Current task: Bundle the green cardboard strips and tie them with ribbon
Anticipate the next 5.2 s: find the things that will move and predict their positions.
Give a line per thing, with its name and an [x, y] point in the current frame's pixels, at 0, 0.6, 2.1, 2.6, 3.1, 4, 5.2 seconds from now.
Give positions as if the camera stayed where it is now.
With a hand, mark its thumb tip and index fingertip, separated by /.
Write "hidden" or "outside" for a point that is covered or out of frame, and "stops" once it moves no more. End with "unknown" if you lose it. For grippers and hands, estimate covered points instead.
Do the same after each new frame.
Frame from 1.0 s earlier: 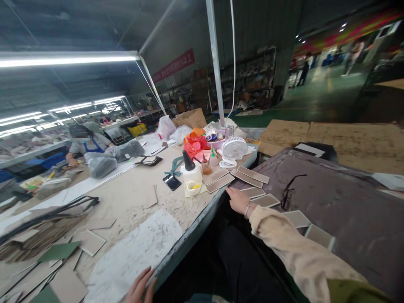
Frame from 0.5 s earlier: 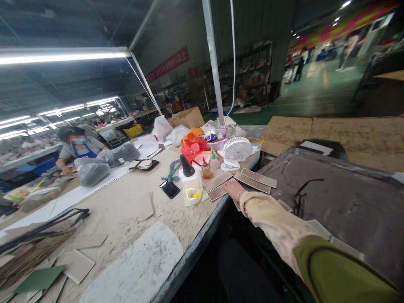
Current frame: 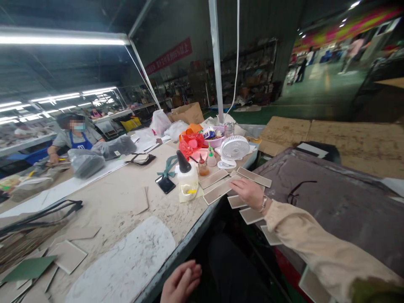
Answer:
beige cardboard strip with pale border: [220, 191] [263, 253] [251, 247] [238, 238] [281, 265] [321, 260] [314, 262]
beige cardboard strip with pale border: [313, 285] [313, 285] [313, 285] [330, 268] [342, 276] [366, 300] [366, 302]
right hand: [237, 190]/[228, 185] [280, 279]/[274, 246] [306, 296]/[294, 274] [320, 302]/[306, 272] [315, 302]/[313, 277] outside/[334, 298] outside

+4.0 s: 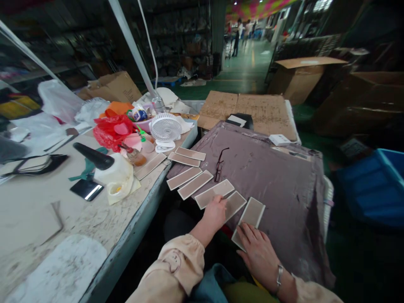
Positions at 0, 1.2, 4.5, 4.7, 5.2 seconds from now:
right hand: [240, 247]/[237, 228] [215, 271]/[207, 266] unknown

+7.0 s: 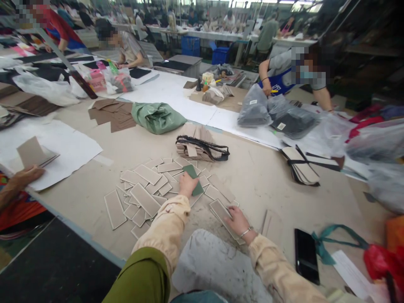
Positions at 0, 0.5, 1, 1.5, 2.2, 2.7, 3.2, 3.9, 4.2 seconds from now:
stack of green cardboard strips: [225, 219] [225, 216] [224, 235] [221, 254] [224, 250] [224, 239] [230, 236] [226, 249] [228, 257]
single green cardboard strip: [193, 179] [197, 179] [206, 226] [203, 236] [213, 226] [219, 220] [225, 217] hidden hidden
left hand: [198, 179]/[187, 174] [197, 177]/[191, 171] [206, 223]/[207, 223] [202, 230]/[202, 230] [210, 225]/[209, 230] [217, 223]/[214, 223] [216, 211]/[213, 207] [215, 245]/[214, 241] [225, 248]/[221, 241]
right hand: [227, 218]/[226, 215] [225, 214]/[229, 211] [224, 231]/[222, 225] [223, 253]/[221, 244] [224, 265]/[215, 250] [236, 267]/[231, 243] [240, 269]/[230, 255] [237, 255]/[243, 230] [239, 256]/[240, 230]

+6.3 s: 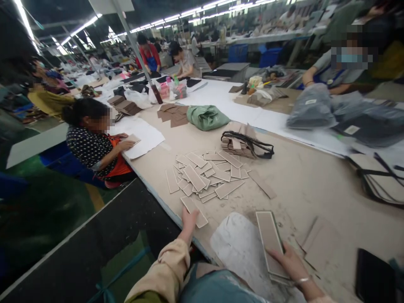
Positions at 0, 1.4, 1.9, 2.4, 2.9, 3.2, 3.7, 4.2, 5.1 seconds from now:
stack of green cardboard strips: [270, 242] [280, 233] stops
thick bunch of beige and green strips: hidden hidden [215, 187] [213, 189] [220, 219] [222, 219] [230, 220] [226, 226] [234, 222]
left hand: [197, 206]/[194, 205] [191, 173]/[183, 172] [198, 180]/[194, 179] [211, 186]/[211, 186] [212, 224]/[215, 221] [211, 212]/[215, 215] [223, 222]/[225, 228] [231, 242]/[226, 255] [224, 230]/[223, 229]

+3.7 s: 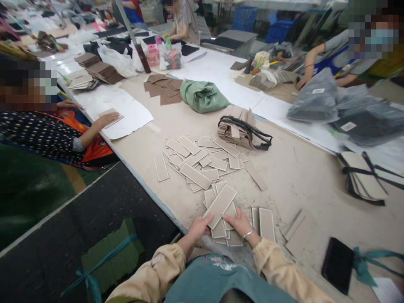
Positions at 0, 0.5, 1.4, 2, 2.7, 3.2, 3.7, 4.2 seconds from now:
thick bunch of beige and green strips: [222, 212] [216, 218] [225, 214] [239, 220] [260, 228] [257, 236] [245, 229] [245, 229]
left hand: [214, 215]/[215, 220] [221, 235]/[215, 246] [215, 222]/[213, 220] [238, 222]/[236, 224] [261, 233]/[259, 230] [254, 234]/[246, 227] [228, 205]/[228, 206] [196, 158]/[190, 153]
right hand: [223, 216]/[226, 208] [219, 223]/[223, 214] [230, 230]/[233, 222] [238, 231]/[244, 217] [260, 235]/[267, 226] unknown

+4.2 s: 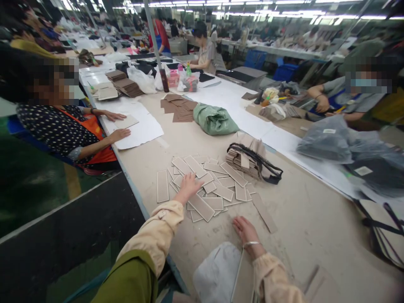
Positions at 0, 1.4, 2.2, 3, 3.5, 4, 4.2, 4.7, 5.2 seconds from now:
small bunch of beige and green strips: [201, 205] [225, 230] [231, 258] [238, 254] [211, 240] [201, 243] [200, 243] [204, 256] [193, 266]
left hand: [202, 183]/[196, 176] [196, 222]/[194, 214] [193, 272]/[187, 267] [192, 277]/[191, 276] [196, 274]/[191, 270] [196, 274]/[193, 268] [197, 274]/[193, 269] [193, 271]/[193, 272] [198, 278]/[197, 272]
right hand: [237, 216]/[238, 217] [223, 223]/[224, 224] [225, 253]/[227, 256] [236, 245]/[234, 251] [215, 241]/[221, 222] [210, 242]/[208, 232] [206, 244]/[206, 234] [211, 261]/[206, 248] [205, 280]/[204, 273]

